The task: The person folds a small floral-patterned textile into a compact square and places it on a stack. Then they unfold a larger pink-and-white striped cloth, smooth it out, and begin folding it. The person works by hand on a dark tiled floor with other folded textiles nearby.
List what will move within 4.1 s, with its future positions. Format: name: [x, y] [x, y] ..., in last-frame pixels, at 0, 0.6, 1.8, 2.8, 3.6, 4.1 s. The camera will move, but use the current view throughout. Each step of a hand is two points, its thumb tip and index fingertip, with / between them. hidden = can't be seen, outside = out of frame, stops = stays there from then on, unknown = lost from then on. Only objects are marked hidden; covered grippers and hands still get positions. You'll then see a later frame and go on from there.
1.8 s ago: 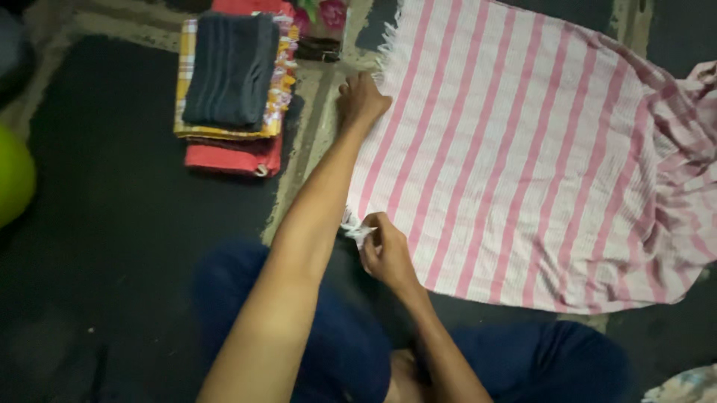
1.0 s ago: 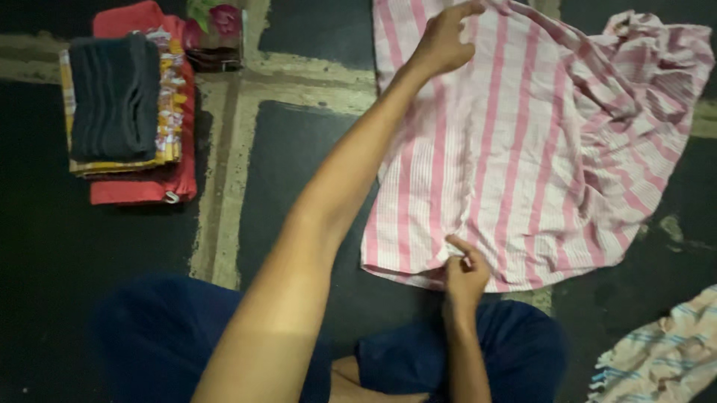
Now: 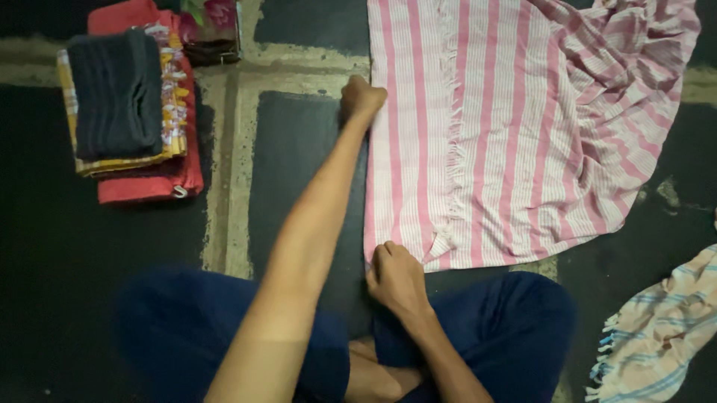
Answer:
pink-and-white striped cloth: [521, 125] [450, 120] [421, 115] [441, 120] [449, 133] [449, 124]
left hand: [375, 93]/[363, 88] [264, 76]/[248, 64] [424, 227]/[415, 177] [430, 240]/[418, 179] [449, 250]/[453, 195] [452, 244]/[455, 189]
right hand: [372, 266]/[377, 261] [287, 260]/[287, 252] [541, 183]/[540, 191] [579, 219]/[581, 216] [581, 55]/[591, 43] [560, 122]/[586, 97]

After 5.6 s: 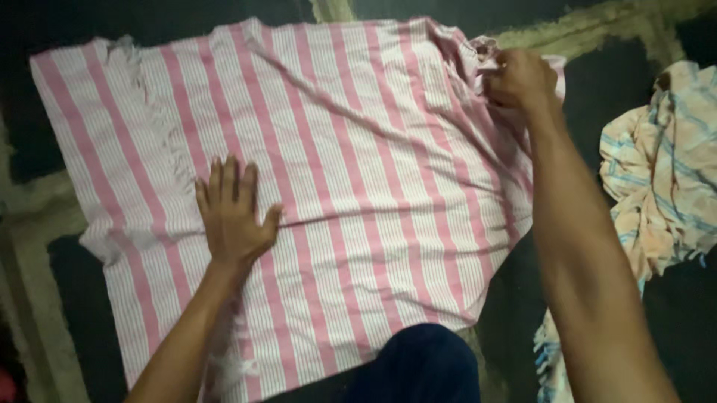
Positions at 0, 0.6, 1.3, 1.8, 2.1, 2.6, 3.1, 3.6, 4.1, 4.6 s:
pink-and-white striped cloth: [319, 196] [315, 186] [321, 201] [343, 190] [328, 191] [327, 165] [376, 197] [336, 219] [339, 197] [320, 195]
left hand: [283, 202]/[250, 161] [313, 225]/[284, 189] [376, 314]/[349, 261] [385, 300]/[360, 249] [440, 178]/[431, 141] [475, 53]/[480, 39] [358, 150]/[354, 108] [157, 135]/[112, 98] [167, 114]/[121, 80] [237, 397]/[234, 358]
right hand: [500, 65]/[528, 20] [465, 219]/[487, 221] [528, 238]/[544, 235] [531, 205]/[556, 177] [523, 185]/[549, 156] [523, 231]/[528, 226] [504, 276]/[522, 265] [404, 115]/[414, 77] [384, 75]/[406, 36] [436, 288]/[457, 254]

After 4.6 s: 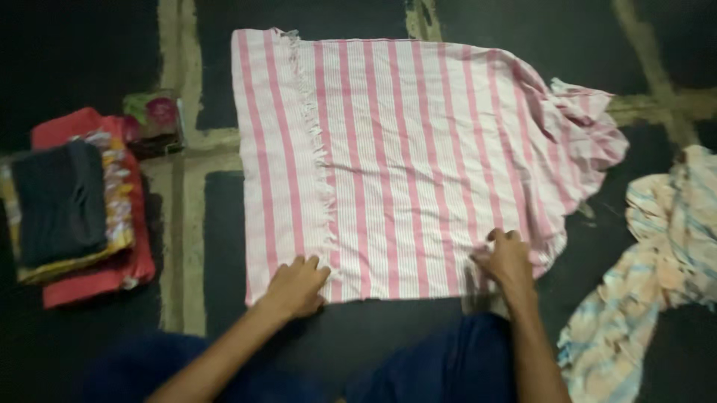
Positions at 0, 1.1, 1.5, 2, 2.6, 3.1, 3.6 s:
pink-and-white striped cloth: [409, 168] [432, 180] [427, 189] [434, 195] [429, 192] [428, 187] [426, 186]
left hand: [319, 295]/[322, 268] [301, 307]/[306, 301] [322, 320]/[311, 307] [324, 328]/[327, 292] [343, 289]/[332, 273] [377, 294]/[357, 253] [377, 280]/[354, 249]
right hand: [473, 258]/[492, 236] [515, 295]/[522, 286] [510, 296]/[524, 285] [488, 295]/[508, 254] [459, 268]/[471, 231] [429, 239]/[449, 209] [421, 242]/[445, 209]

